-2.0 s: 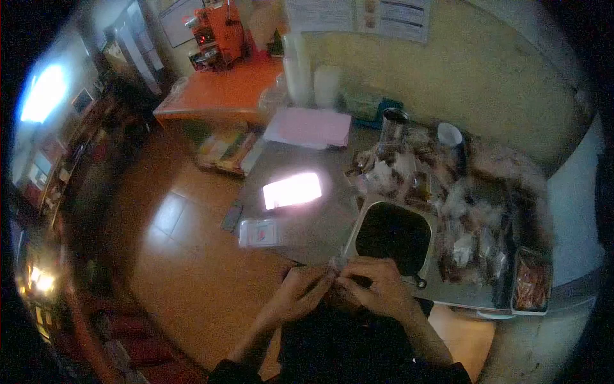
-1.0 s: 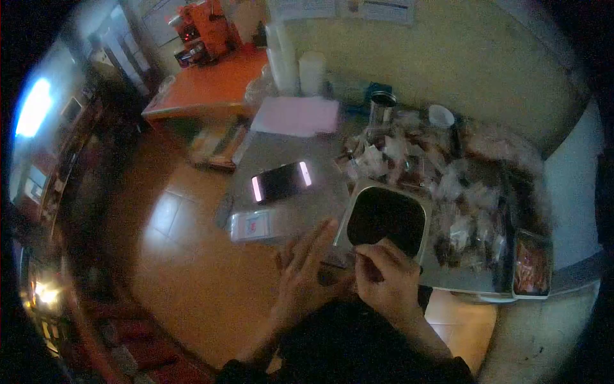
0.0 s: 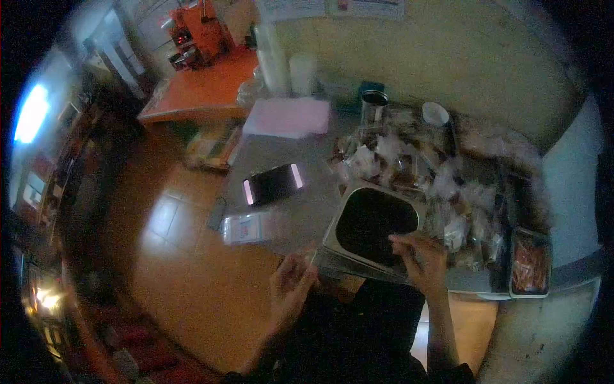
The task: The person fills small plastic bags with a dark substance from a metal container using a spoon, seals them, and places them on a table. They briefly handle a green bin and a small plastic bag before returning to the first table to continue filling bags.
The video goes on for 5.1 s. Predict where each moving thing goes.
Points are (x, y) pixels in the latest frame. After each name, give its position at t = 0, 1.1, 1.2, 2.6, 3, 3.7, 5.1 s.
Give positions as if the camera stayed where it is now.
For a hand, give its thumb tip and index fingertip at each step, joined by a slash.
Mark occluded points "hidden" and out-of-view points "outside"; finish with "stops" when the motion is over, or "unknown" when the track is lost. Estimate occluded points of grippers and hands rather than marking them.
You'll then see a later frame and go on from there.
small clear plastic bag: (305, 263) (336, 214) (348, 211) (393, 201) (387, 208) (389, 243) (372, 260)
long black spoon: (399, 257) (432, 230) (431, 224) (444, 225) (451, 212) hidden hidden
left hand: (316, 268)/(313, 263) (352, 224)/(331, 193) (364, 221)/(344, 189) (411, 222)/(387, 172) (406, 223)/(383, 175) (402, 247)/(384, 220) (367, 254)/(367, 249)
right hand: (398, 244)/(395, 237) (469, 243)/(461, 239) (476, 245)/(471, 238) (485, 293)/(487, 273) (501, 251)/(492, 241) (397, 255)/(407, 231) (383, 250)/(386, 244)

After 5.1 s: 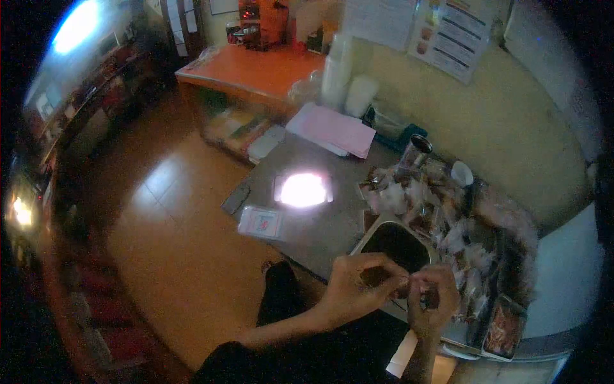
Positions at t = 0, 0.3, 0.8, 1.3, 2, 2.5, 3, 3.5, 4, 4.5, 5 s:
small clear plastic bag: (407, 288) (401, 289) (404, 283) (401, 270) (399, 257) (386, 255) (404, 249) (411, 239) (418, 248) (417, 254) (416, 254)
left hand: (404, 282)/(403, 277) (394, 278)/(392, 273) (390, 271)/(385, 267) (336, 226)/(328, 224) (339, 239)/(336, 228) (340, 239)/(335, 229) (340, 241)/(334, 230) (337, 237)/(332, 231) (412, 248)/(414, 231) (408, 240)/(412, 238) (408, 242)/(414, 237)
right hand: (410, 282)/(417, 277) (406, 281)/(410, 278) (422, 285)/(431, 276) (449, 234)/(451, 223) (422, 251)/(424, 244) (380, 261)/(389, 252) (410, 241)/(410, 232) (428, 231)/(428, 218) (423, 241)/(424, 229) (423, 258)/(427, 251) (422, 257)/(426, 246)

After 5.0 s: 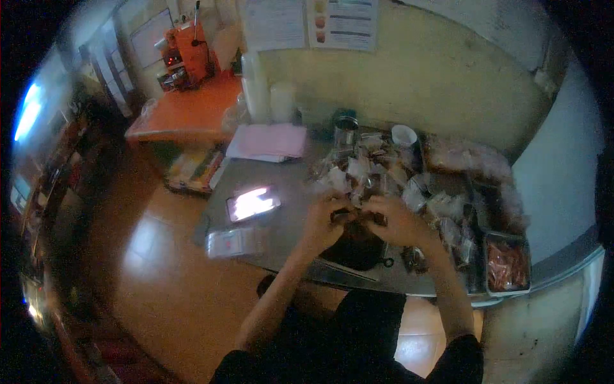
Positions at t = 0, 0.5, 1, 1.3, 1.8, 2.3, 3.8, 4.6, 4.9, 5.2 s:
left hand: (347, 216)/(351, 209) (347, 217)/(352, 209) (359, 220)/(352, 219) (358, 221)/(357, 224) (350, 213)/(351, 210) (352, 216)/(353, 208) (360, 216)/(361, 227) (358, 220)/(355, 221) (358, 218)/(356, 217) (356, 222)/(347, 221)
right hand: (365, 224)/(366, 213) (368, 228)/(367, 221) (363, 226)/(366, 221) (362, 228)/(366, 229) (362, 224)/(366, 219) (369, 227)/(369, 218) (366, 225)/(361, 229) (364, 228)/(359, 214) (361, 222)/(359, 211) (364, 217)/(369, 212)

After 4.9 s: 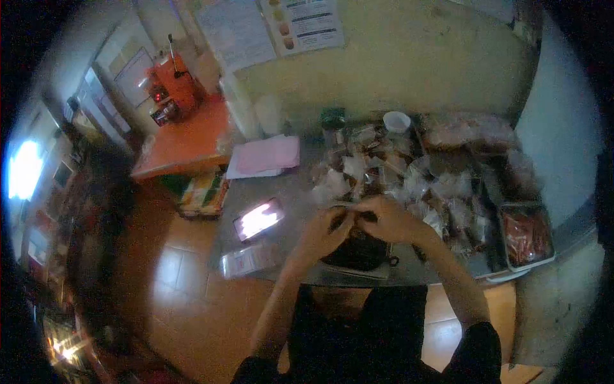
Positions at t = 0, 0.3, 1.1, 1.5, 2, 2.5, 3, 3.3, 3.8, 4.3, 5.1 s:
small clear plastic bag: (353, 223) (356, 224) (360, 231) (350, 224) (346, 225) (347, 222) (349, 217) (343, 221) (337, 225) stops
left hand: (353, 219)/(352, 218) (353, 223)/(345, 223) (355, 225)/(353, 217) (344, 220)/(347, 212) (340, 222)/(345, 217) (330, 228)/(334, 219) (335, 229)/(334, 218) (334, 230)/(333, 216) (322, 240)/(332, 216) (331, 235)/(331, 225) (335, 230)/(335, 225)
right hand: (358, 222)/(355, 212) (361, 216)/(366, 210) (371, 228)/(366, 217) (374, 217)/(362, 206) (361, 211)/(355, 202) (367, 209)/(366, 202) (362, 199)/(358, 188) (351, 202)/(349, 191) (349, 203)/(345, 190) (351, 205)/(348, 191) (339, 218)/(334, 204)

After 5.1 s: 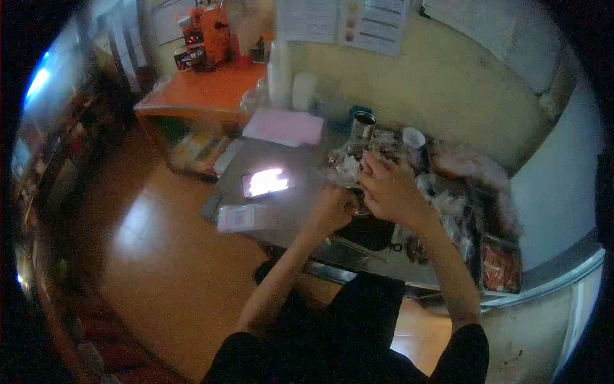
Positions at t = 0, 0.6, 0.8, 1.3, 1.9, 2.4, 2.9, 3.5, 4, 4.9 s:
small clear plastic bag: (360, 202) (365, 203) (368, 201) (364, 204) (361, 211) (368, 214) (369, 209) (370, 204) (385, 196) (166, 91)
left hand: (352, 207)/(353, 203) (354, 207)/(355, 205) (353, 206)/(354, 205) (353, 199)/(358, 191) (353, 203)/(354, 201) (366, 202)/(360, 202) (346, 191)/(340, 193) (224, 224)/(227, 238) (157, 218)/(160, 232) (129, 181)/(130, 186)
right hand: (368, 193)/(367, 180) (377, 188)/(380, 175) (378, 186)/(381, 176) (379, 190)/(382, 185) (396, 209)/(402, 207) (375, 226)/(382, 208) (372, 206)/(376, 197) (381, 204)/(387, 201) (395, 187)/(397, 196) (287, 128)/(300, 131)

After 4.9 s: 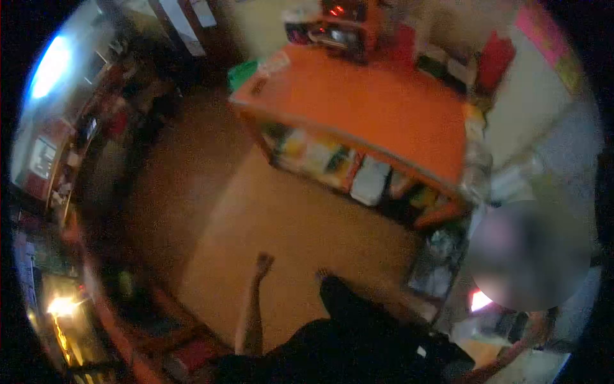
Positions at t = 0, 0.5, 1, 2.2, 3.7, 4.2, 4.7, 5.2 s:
small clear plastic bag: (395, 160) (255, 72) (226, 65) hidden hidden hidden hidden hidden
left hand: (279, 253)/(278, 255) (200, 214)/(202, 218) (235, 81)/(240, 86) (236, 75)/(238, 81) (374, 310)/(391, 295) (479, 319)/(490, 297) (487, 321)/(496, 305) (493, 321)/(498, 307)
right hand: (529, 303)/(532, 304) (260, 68)/(259, 72) (233, 61)/(231, 64) (207, 74)/(212, 74) (324, 328)/(326, 326) (427, 378)/(425, 376) (472, 379)/(472, 379) (489, 382)/(489, 381)

